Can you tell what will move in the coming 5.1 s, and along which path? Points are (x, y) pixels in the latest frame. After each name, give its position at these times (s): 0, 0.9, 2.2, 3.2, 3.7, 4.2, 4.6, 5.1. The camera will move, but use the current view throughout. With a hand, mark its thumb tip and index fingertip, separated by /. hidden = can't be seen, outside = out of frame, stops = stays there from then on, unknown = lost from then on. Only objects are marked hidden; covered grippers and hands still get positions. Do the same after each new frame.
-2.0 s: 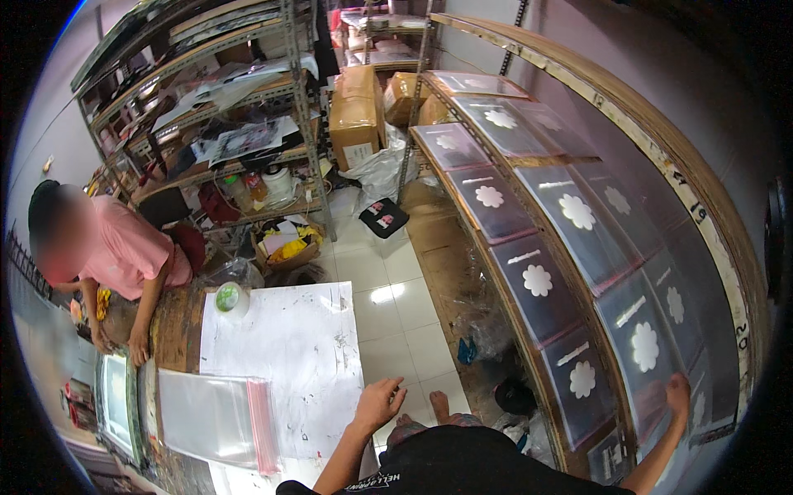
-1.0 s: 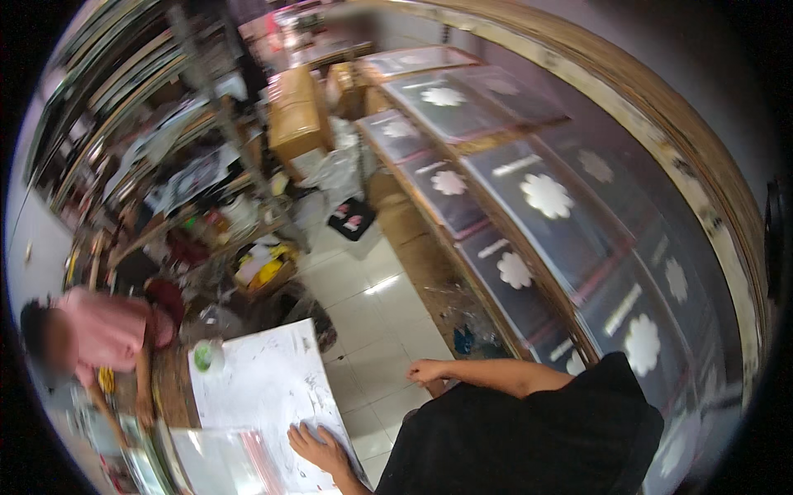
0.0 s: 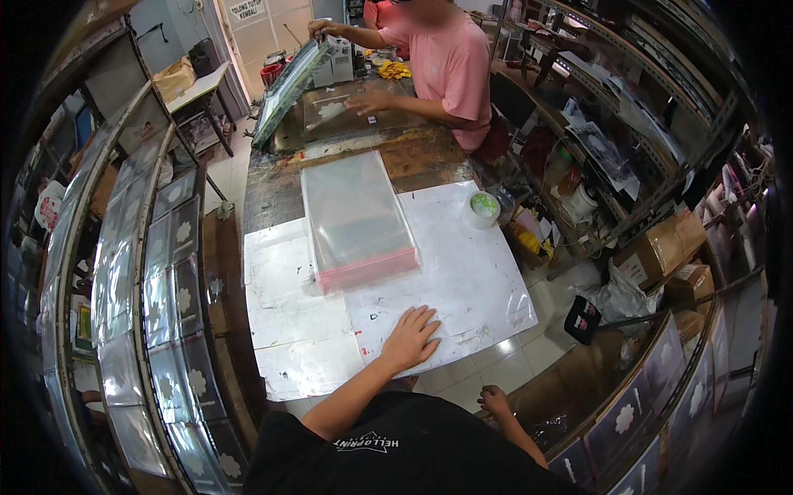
clear plastic bag with white flower print: (332, 111) (371, 210) (681, 459) outside hidden outside stops
left hand: (437, 339)/(439, 322) (388, 282)/(390, 277) (495, 335)/(502, 324) (490, 316)/(491, 295) (500, 325)/(504, 305) (495, 333)/(503, 314) (484, 326)/(489, 313) (396, 315)/(395, 299)
right hand: (482, 391)/(481, 388) (470, 411)/(470, 409) unknown

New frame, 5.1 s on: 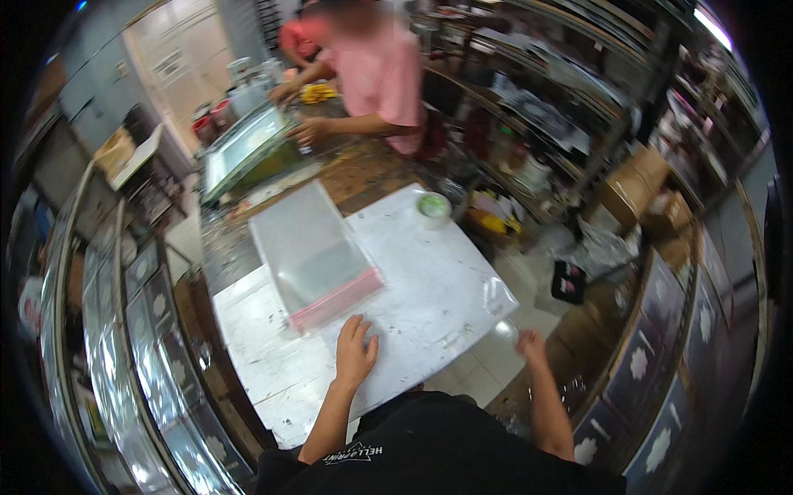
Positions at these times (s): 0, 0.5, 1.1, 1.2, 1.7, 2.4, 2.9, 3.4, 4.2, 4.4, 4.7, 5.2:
clear plastic bag with white flower print: hidden (289, 205) (289, 205) (289, 205) (464, 295) (600, 360) (655, 447) (649, 453) hidden hidden hidden hidden
left hand: (374, 338)/(369, 324) (362, 352)/(354, 337) (335, 291)/(320, 266) (319, 275)/(309, 251) (431, 347)/(429, 343) (494, 377)/(511, 356) (463, 356)/(472, 342) (468, 360)/(477, 349) (453, 353)/(453, 339) (415, 357)/(408, 343) (392, 381)/(371, 369) (387, 380)/(364, 370)
right hand: (522, 331)/(518, 332) (489, 400)/(488, 401) (486, 398)/(485, 395) (490, 400)/(489, 397) (479, 374)/(469, 365) (653, 407)/(668, 383) outside outside (604, 346)/(607, 334) (529, 348)/(529, 351) (523, 360)/(522, 358) (530, 341)/(527, 339)

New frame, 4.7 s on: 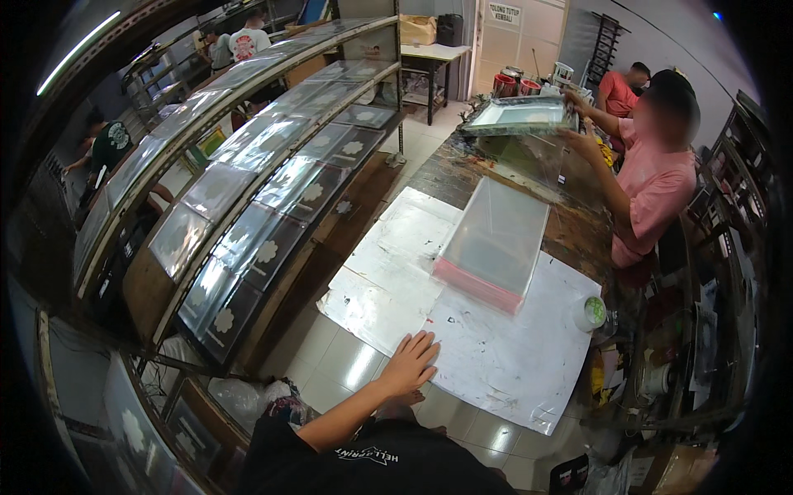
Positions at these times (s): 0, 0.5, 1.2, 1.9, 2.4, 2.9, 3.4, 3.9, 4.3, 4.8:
clear plastic bag with white flower print: hidden hidden hidden hidden (548, 148) (548, 148) (505, 256) (528, 358) (575, 441) hidden
right hand: (485, 473)/(486, 471) (507, 469)/(507, 466) (491, 467)/(491, 465) (480, 466)/(481, 465) (483, 461)/(485, 459) (476, 461)/(477, 459) (465, 468)/(464, 467) (523, 409)/(525, 401) (575, 476)/(584, 462) unknown

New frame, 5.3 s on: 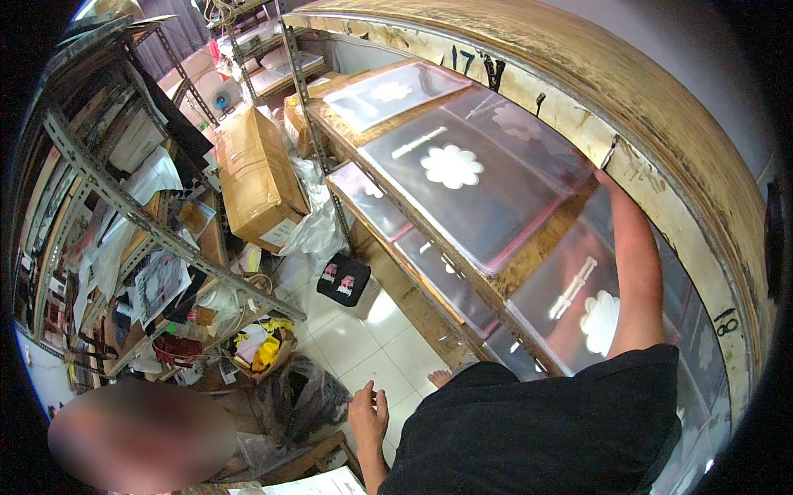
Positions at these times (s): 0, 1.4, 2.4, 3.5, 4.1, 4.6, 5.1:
clear plastic bag with white flower print: hidden hidden hidden outside (325, 471) (355, 227) (448, 160)
left hand: (381, 393)/(372, 384) (387, 404)/(377, 398) outside outside (372, 452)/(352, 440) (347, 466)/(338, 461) (344, 457)/(337, 451)
right hand: (592, 135)/(591, 124) (572, 151)/(577, 152) (372, 400)/(370, 401) (385, 412)/(384, 410) (339, 419)/(333, 421) (459, 148)/(433, 125) (541, 180)/(545, 157)

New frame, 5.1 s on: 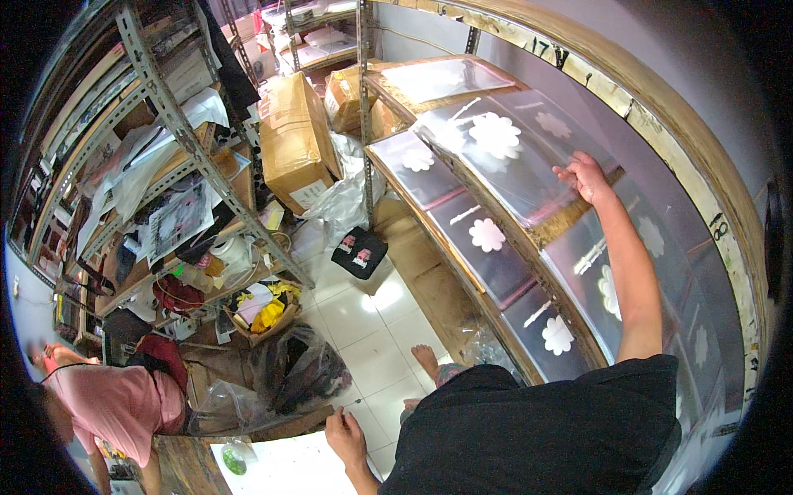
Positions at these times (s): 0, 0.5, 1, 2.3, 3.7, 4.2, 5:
left hand: (349, 416)/(342, 409) (350, 418)/(343, 411) (351, 420)/(346, 413) outside outside outside outside
right hand: (568, 169)/(572, 153) (564, 178)/(572, 162) (576, 171)/(583, 153) (412, 368)/(407, 366) (392, 346)/(391, 344) (390, 346)/(389, 345) (385, 342)/(382, 340)

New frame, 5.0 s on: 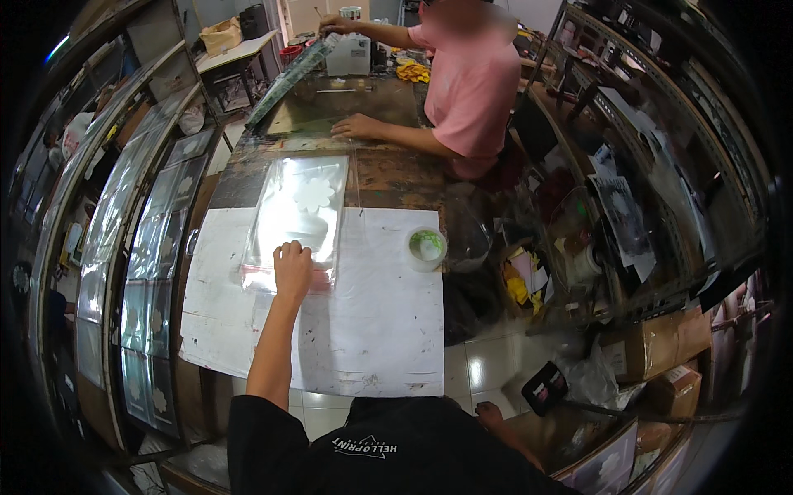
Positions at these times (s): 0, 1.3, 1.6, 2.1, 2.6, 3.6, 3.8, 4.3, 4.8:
clear plastic bag with white flower print: (311, 199) (421, 274) (509, 325) (670, 412) (659, 489) outside outside hidden hidden
left hand: (308, 263)/(307, 255) (459, 327)/(446, 332) (538, 375)/(529, 371) (648, 437)/(654, 438) (674, 445)/(676, 447) (651, 409)/(653, 408) (612, 378)/(610, 373) (519, 373)/(515, 361) (346, 342)/(333, 329)
right hand: (476, 409)/(477, 405) (462, 321)/(454, 304) (553, 342)/(552, 336) (688, 454)/(690, 448) unknown

